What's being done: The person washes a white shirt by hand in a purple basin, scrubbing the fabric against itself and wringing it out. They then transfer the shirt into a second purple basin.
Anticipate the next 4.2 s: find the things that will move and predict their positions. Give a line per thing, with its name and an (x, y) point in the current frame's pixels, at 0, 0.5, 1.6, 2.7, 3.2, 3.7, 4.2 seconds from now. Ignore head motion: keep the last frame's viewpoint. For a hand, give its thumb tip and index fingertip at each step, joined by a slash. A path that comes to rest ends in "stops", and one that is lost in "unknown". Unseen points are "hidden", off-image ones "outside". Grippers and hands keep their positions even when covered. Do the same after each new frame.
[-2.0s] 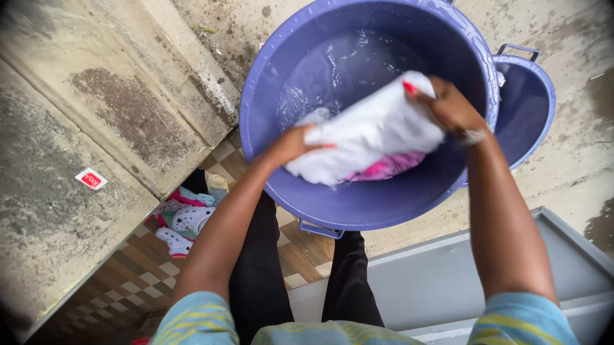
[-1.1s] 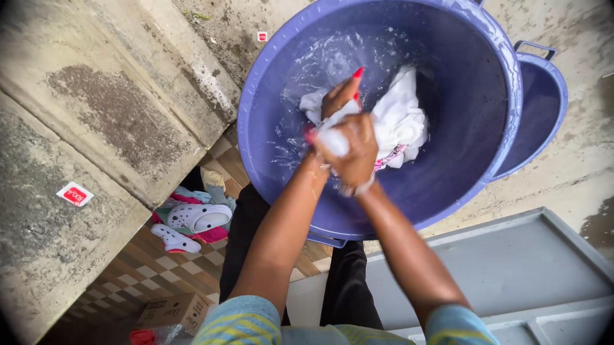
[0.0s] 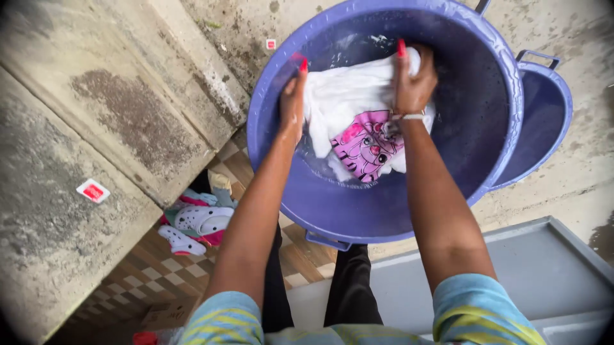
white shirt with pink print: (357, 113) (366, 104) (377, 121) (339, 146) (370, 139) (362, 119) (371, 109)
left hand: (310, 77)/(317, 89) (320, 63)/(341, 64) (324, 119)/(330, 127) (290, 122)/(314, 114) (319, 136)/(320, 120) (335, 88)/(322, 81) (333, 99)/(337, 90)
right hand: (402, 52)/(414, 45) (376, 66)/(397, 41) (421, 141)/(433, 136) (374, 112)/(373, 121) (422, 122)/(444, 123) (370, 73)/(392, 75) (397, 63)/(395, 26)

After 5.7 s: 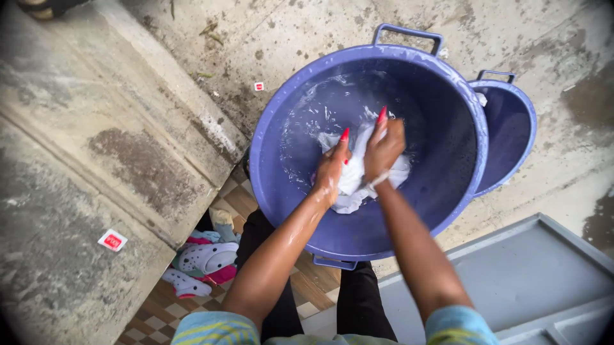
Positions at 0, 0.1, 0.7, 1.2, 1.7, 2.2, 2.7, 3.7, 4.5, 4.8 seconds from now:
white shirt with pink print: (358, 168) (358, 161) (345, 161) (358, 143) (353, 146) (352, 151) (353, 155) (360, 150) (355, 147) (351, 149)
left hand: (343, 136)/(345, 160) (317, 131)/(325, 145) (320, 136)/(309, 134) (321, 138)/(315, 139) (315, 132)/(310, 127) (318, 131)/(327, 127) (327, 138)/(329, 134) (341, 148)/(344, 140) (327, 137)/(330, 127) (340, 137)/(342, 119)
right hand: (382, 118)/(381, 127) (405, 108)/(406, 112) (356, 123)/(347, 112) (396, 110)/(404, 103) (362, 111)/(378, 98) (358, 121)/(375, 91) (374, 102)/(380, 92) (422, 117)/(422, 117) (416, 129)/(422, 117) (375, 97)/(382, 100)

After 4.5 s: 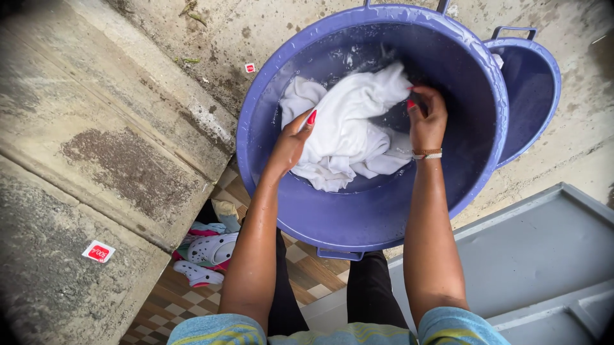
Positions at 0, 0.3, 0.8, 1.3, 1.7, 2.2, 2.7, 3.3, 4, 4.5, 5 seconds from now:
white shirt with pink print: (345, 129) (343, 131) (348, 138) (327, 136) (345, 135) (337, 140) (334, 129) (330, 129) (335, 124) (357, 142) (363, 168)
left hand: (314, 122)/(317, 110) (326, 120)/(327, 100) (332, 122)/(333, 121) (336, 116)/(346, 114) (333, 123)/(338, 130) (302, 108)/(309, 116) (344, 126)/(360, 131) (319, 104)/(371, 116) (373, 134)/(381, 128) (302, 101)/(309, 97) (369, 132)/(373, 127)
right hand: (411, 103)/(418, 89) (366, 71)/(375, 74) (386, 104)/(387, 75) (343, 118)/(357, 108) (331, 151)/(335, 144) (395, 84)/(396, 84) (376, 89)/(385, 81) (360, 178)/(345, 176) (381, 98)/(388, 97) (363, 168)/(366, 142) (353, 216)/(342, 205)

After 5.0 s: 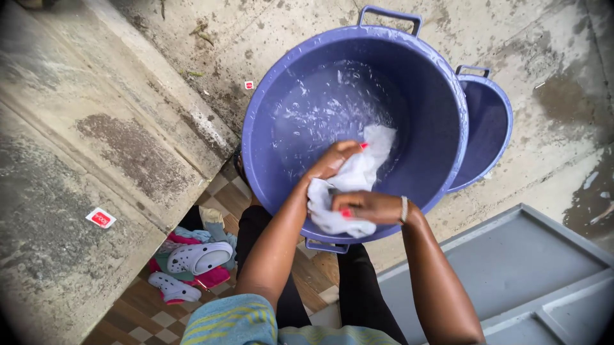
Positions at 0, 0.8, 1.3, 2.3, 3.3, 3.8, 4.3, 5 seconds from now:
white shirt with pink print: (353, 180) (344, 181) (358, 130) (354, 137) (371, 147) (344, 145) (342, 161) (340, 169)
left hand: (359, 151)/(362, 148) (334, 136)/(339, 136) (283, 109)/(292, 97) (322, 117)/(345, 120) (361, 146)/(361, 126) (321, 143)/(311, 131) (316, 133)/(318, 127) (325, 136)/(328, 149)
right hand: (344, 218)/(334, 210) (366, 182)/(363, 173) (427, 99)/(435, 89) (394, 133)/(386, 123) (415, 145)/(422, 146) (369, 79)/(380, 73) (343, 113)/(346, 101) (344, 128)/(348, 114)

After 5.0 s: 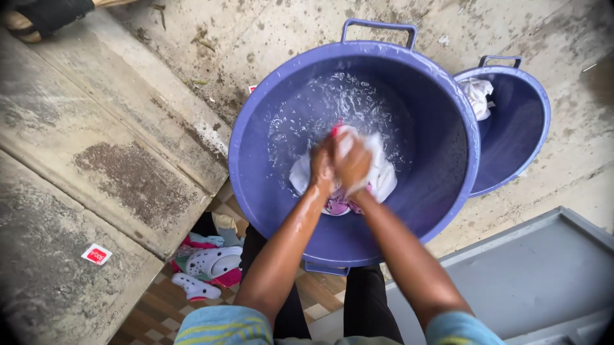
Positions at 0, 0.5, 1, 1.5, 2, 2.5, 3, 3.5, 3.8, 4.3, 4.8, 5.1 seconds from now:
white shirt with pink print: (350, 171) (353, 165) (353, 163) (349, 151) (349, 155) (357, 156) (354, 155) (347, 173) (350, 174) (344, 172) (339, 154) (334, 154)
left hand: (334, 134)/(338, 147) (334, 133)/(354, 133) (344, 158)/(356, 156) (314, 133)/(322, 124) (325, 134)/(321, 125) (318, 127)/(337, 123) (316, 121)/(325, 112) (334, 123)/(339, 129) (336, 130)/(337, 143) (331, 134)/(339, 139) (310, 124)/(304, 120) (303, 128)/(324, 137)
right hand: (354, 128)/(358, 114) (347, 91)/(361, 92) (363, 113)/(347, 124) (382, 105)/(384, 105) (358, 104)/(370, 104) (414, 86)/(400, 73) (371, 102)/(374, 98) (353, 109)/(355, 117) (345, 123)/(350, 126) (353, 118)/(353, 128) (379, 99)/(383, 92) (361, 104)/(378, 95)

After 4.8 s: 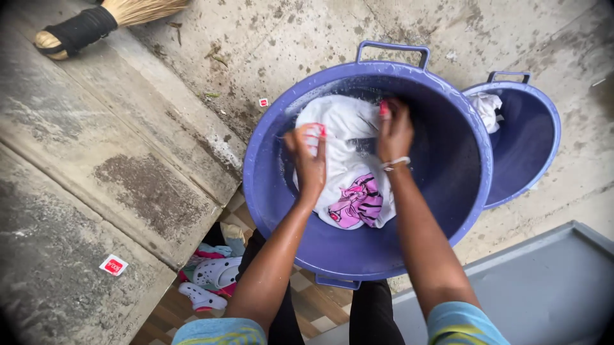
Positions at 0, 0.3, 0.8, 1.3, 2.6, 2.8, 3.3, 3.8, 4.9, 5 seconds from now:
white shirt with pink print: (347, 163) (342, 162) (352, 180) (349, 172) (335, 160) (349, 148) (342, 150) (351, 149) (401, 161) (402, 148)
left hand: (318, 133)/(313, 129) (311, 138)/(332, 145) (321, 131)/(361, 148) (337, 140)/(350, 136) (312, 145)/(320, 141) (307, 130)/(309, 134) (298, 131)/(329, 133) (332, 142)/(342, 133) (330, 138)/(341, 137) (320, 127)/(322, 124)
right hand: (387, 108)/(390, 102) (368, 113)/(385, 104) (334, 178)/(338, 159) (353, 126)/(357, 127) (353, 158)/(355, 154) (386, 134)/(391, 129) (349, 140)/(381, 104) (363, 129)/(365, 138) (488, 182)/(458, 152) (476, 176)/(465, 150)

